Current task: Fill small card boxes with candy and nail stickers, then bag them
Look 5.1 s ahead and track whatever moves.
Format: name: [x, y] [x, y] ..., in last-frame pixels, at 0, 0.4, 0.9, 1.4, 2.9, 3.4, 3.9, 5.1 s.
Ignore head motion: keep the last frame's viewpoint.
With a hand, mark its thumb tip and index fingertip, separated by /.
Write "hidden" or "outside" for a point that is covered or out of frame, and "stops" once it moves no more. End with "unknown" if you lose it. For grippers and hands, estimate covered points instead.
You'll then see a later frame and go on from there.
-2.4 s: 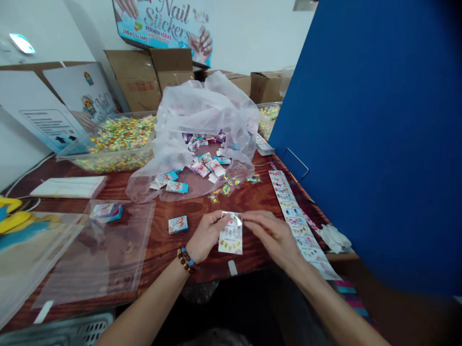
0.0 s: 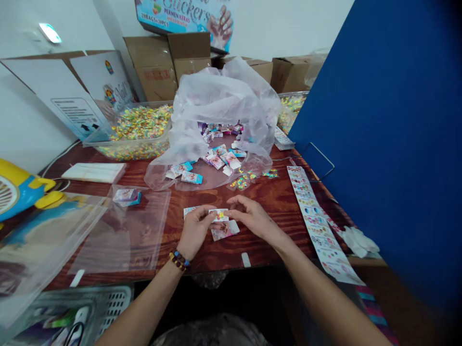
pink card box: [224, 230] [228, 229] [223, 230] [227, 229] [215, 240] [213, 246] [215, 254] [215, 262]
nail sticker strip: [219, 215] [245, 217] [237, 226] hidden hidden hidden hidden hidden
small clear candy packet: [221, 215] [247, 217] [233, 227] hidden hidden hidden hidden hidden
left hand: [223, 212]/[220, 211] [224, 235]/[226, 216] [220, 237]/[224, 222] [222, 236]/[226, 222] [215, 240]/[216, 227] [212, 246]/[213, 235] [214, 253]/[209, 244] [215, 256]/[217, 247]
right hand: [226, 212]/[225, 209] [244, 215]/[247, 218] [240, 222]/[242, 226] [232, 224]/[231, 228] [223, 231]/[217, 231] [215, 237]/[213, 239] [219, 238]/[219, 245] [220, 252]/[212, 251]

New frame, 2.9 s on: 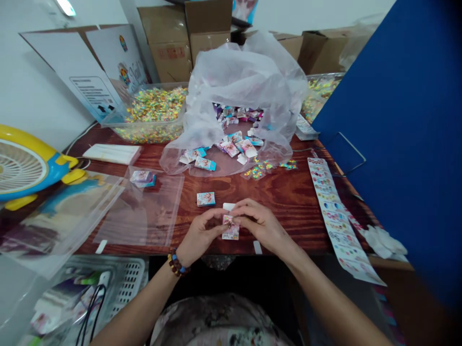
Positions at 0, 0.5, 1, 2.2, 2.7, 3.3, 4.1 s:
pink card box: [230, 226] [229, 231] [230, 239] [230, 247] [209, 206] [206, 197] [207, 196]
nail sticker strip: hidden hidden hidden hidden hidden [334, 212] [331, 196]
left hand: [230, 226]/[230, 214] [228, 231]/[228, 221] [229, 238]/[224, 229] [230, 241]/[231, 233] [211, 214]/[212, 199] [208, 201]/[210, 190] [252, 208]/[254, 193]
right hand: [238, 217]/[232, 218] [231, 223]/[228, 224] [235, 224]/[234, 231] [235, 237]/[227, 236] [226, 213]/[224, 211] [325, 198]/[319, 184] [359, 178]/[354, 188]

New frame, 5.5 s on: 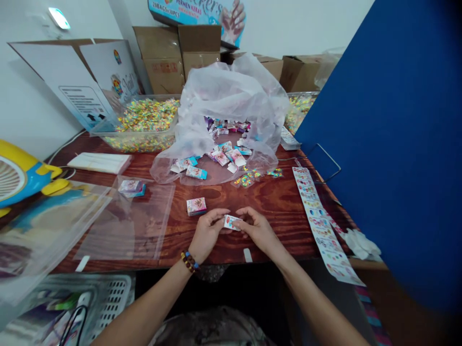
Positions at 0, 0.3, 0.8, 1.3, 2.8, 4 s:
nail sticker strip: [232, 223] [229, 226] [227, 230] [233, 223] [251, 215] [267, 214]
small clear candy packet: hidden hidden [249, 185] [251, 208] [250, 215] [267, 214]
blue and white card box: [196, 173] [196, 173] [196, 173] [196, 173] [214, 174] [240, 226]
left hand: [230, 220]/[230, 213] [230, 222]/[227, 223] [226, 224]/[224, 225] [233, 218]/[228, 219] [214, 176]/[214, 175] [233, 235]/[235, 222]
right hand: [233, 222]/[234, 217] [230, 219]/[234, 225] [250, 186]/[254, 190] [255, 204]/[256, 206] [257, 212]/[254, 218] [272, 214]/[271, 217]

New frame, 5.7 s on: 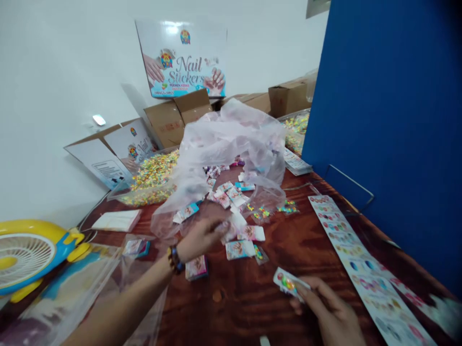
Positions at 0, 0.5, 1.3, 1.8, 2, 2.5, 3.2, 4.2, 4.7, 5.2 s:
nail sticker strip: [289, 284] [260, 291] [228, 306] [237, 324] [229, 320] hidden hidden hidden hidden hidden
small clear candy packet: [288, 284] [260, 293] [228, 304] [236, 324] [229, 320] hidden hidden hidden hidden hidden
purple card box: [231, 229] [251, 308] outside [219, 332] [219, 327] [221, 324] outside outside outside outside
left hand: [229, 227]/[233, 229] [238, 323]/[242, 295] outside/[237, 337] [220, 345]/[224, 316] [218, 339]/[223, 311] [219, 336]/[221, 309] outside/[220, 319] outside/[213, 341] outside/[220, 343] outside/[228, 341]
right hand: [297, 283]/[295, 289] [263, 286]/[265, 293] [231, 294]/[236, 296] [238, 318]/[241, 329] [229, 318]/[226, 321] [228, 316]/[229, 322] [223, 332]/[213, 334] [227, 340]/outside outside outside/[222, 345]

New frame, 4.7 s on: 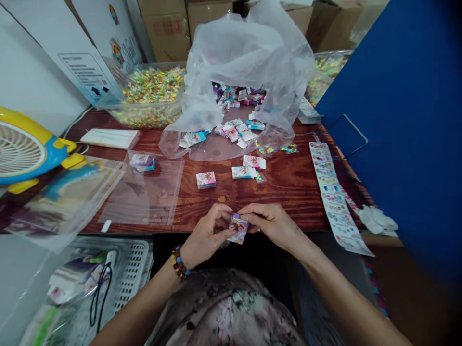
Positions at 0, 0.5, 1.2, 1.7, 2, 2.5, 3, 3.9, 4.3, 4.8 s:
blue and white card box: [243, 172] [243, 172] [243, 172] [243, 172] [243, 172] [243, 172] [243, 174] [255, 189] stops
purple card box: [238, 229] [238, 230] [215, 203] [203, 174] stops
nail sticker strip: hidden hidden hidden hidden hidden hidden [346, 196] [365, 211] [340, 191] [284, 195]
left hand: [238, 231]/[233, 215] [239, 232]/[239, 214] [214, 208]/[215, 195] [204, 180]/[204, 168] [205, 182]/[205, 168] [204, 183]/[206, 170] [241, 190]/[246, 178] [252, 196]/[255, 182] [304, 192]/[297, 199] [281, 181]/[277, 187]
right hand: [242, 216]/[233, 217] [244, 222]/[236, 215] [224, 201]/[221, 198] [256, 180]/[250, 176] [259, 164]/[253, 157] [257, 166]/[253, 156] [265, 167]/[261, 159] [350, 181]/[340, 182] [351, 155]/[346, 165] [280, 215]/[268, 210]

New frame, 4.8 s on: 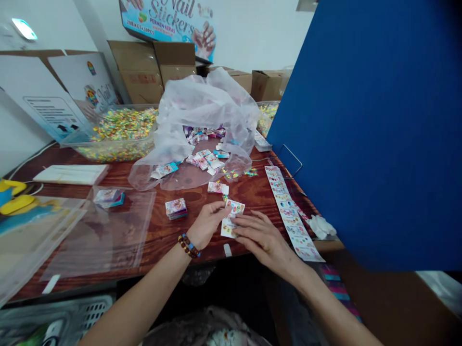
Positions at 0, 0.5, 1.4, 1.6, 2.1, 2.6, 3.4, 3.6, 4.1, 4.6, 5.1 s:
small clear candy packet: [225, 198] [225, 198] [226, 200] [229, 205] [217, 232] [217, 228] [225, 214] [224, 215] hidden hidden hidden
blue and white card box: [213, 214] [213, 214] [213, 214] [213, 214] [213, 214] [213, 214] [218, 217] [217, 217] [222, 221] [219, 220] [206, 239]
nail sticker strip: [232, 219] [230, 221] [217, 233] [212, 230] [215, 234] [217, 226] [226, 213] [225, 214] hidden hidden hidden
left hand: [236, 206]/[236, 210] [230, 224]/[231, 223] [216, 229]/[215, 229] [214, 226]/[211, 225] [218, 227]/[218, 227] [218, 225]/[216, 225] [213, 223]/[217, 207] [212, 223]/[219, 209] [217, 228]/[221, 212] [219, 227]/[221, 211] [211, 241]/[211, 229]
right hand: [240, 237]/[231, 233] [235, 213]/[235, 218] [229, 201]/[231, 202] [229, 207]/[231, 208] [218, 232]/[219, 230] [218, 226]/[221, 230] [226, 209]/[227, 214] [226, 212]/[225, 217] [227, 216]/[230, 216] [223, 224]/[216, 221] [219, 231]/[215, 229]

